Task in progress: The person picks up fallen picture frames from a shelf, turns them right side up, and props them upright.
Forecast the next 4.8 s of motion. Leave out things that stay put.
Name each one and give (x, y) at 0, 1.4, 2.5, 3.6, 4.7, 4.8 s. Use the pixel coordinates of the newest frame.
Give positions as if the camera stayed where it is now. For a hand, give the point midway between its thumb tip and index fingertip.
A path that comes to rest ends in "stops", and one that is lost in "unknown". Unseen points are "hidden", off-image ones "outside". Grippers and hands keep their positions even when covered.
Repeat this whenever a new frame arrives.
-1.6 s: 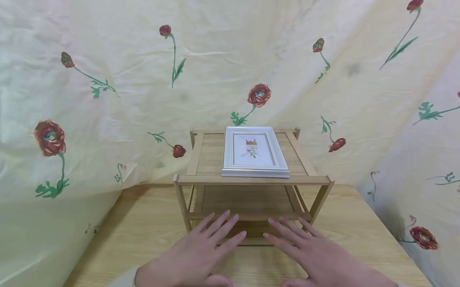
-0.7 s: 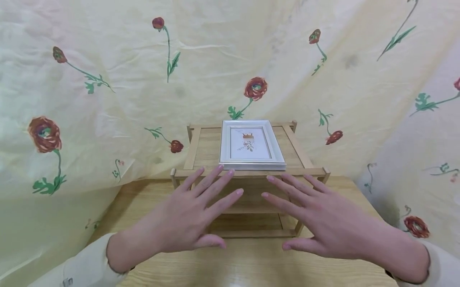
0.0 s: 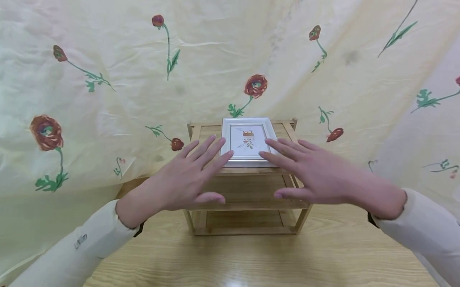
left hand: (235, 176) (232, 149) (230, 151) (217, 144) (221, 143) (226, 146)
right hand: (275, 174) (278, 134) (278, 138) (281, 158) (277, 147) (277, 143)

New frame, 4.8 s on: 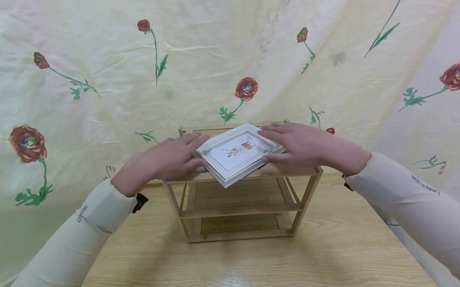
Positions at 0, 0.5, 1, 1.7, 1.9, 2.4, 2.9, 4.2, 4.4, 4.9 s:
left hand: (217, 150) (235, 161) (236, 166) (222, 162) unknown
right hand: (268, 145) (274, 143) (275, 146) (274, 145) (274, 146) (273, 150) (270, 157) (268, 153) (266, 143) (254, 125)

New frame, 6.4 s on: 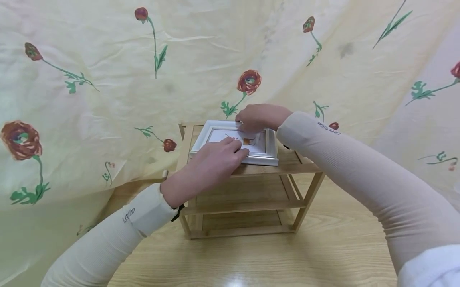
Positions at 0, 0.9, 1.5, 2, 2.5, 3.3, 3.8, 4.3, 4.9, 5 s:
white picture frame with plant print: (237, 142) (237, 139) (237, 134) (239, 135) (245, 136) (249, 138) (251, 141) (251, 144) (252, 149) (252, 151)
left hand: (248, 159) (248, 155) (247, 146) (247, 146) (247, 147) (233, 143) (232, 152) (230, 156) (229, 159) (229, 160)
right hand: (247, 129) (250, 124) (253, 119) (260, 121) unknown

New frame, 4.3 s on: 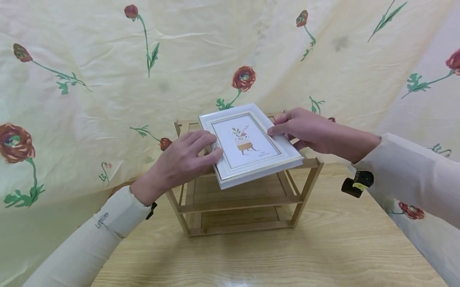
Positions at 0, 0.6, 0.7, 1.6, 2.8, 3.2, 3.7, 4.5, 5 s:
white picture frame with plant print: (245, 142) (246, 147) (246, 149) (247, 154) (247, 121) (246, 117) (241, 110) (238, 105) (240, 106)
left hand: (224, 154) (223, 157) (223, 158) (223, 160) (215, 119) (217, 117) (213, 112) stops
right hand: (275, 132) (277, 141) (277, 143) (279, 152) (279, 116) (279, 111) (279, 106) stops

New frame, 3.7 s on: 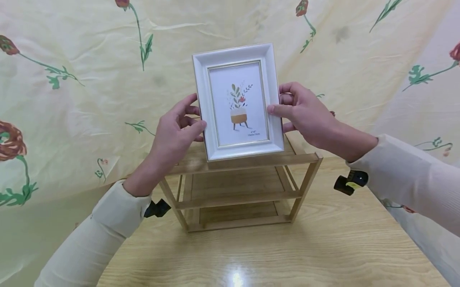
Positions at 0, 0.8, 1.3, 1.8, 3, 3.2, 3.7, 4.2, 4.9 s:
left hand: (210, 107) (206, 106) (208, 109) (208, 114) (207, 114) (207, 113) (208, 114) (209, 113) (217, 115)
right hand: (278, 100) (275, 100) (275, 102) (274, 108) (274, 109) (274, 109) (271, 104) (268, 96) (260, 91)

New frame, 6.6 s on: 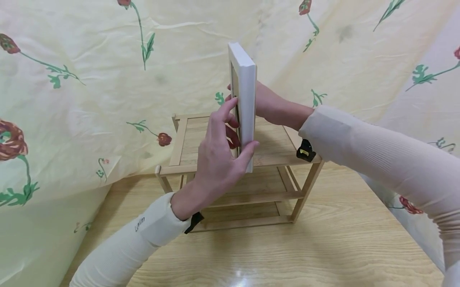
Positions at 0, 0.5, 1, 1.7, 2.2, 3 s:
left hand: (254, 121) (257, 121) (244, 116) (245, 123) (244, 123) (230, 119)

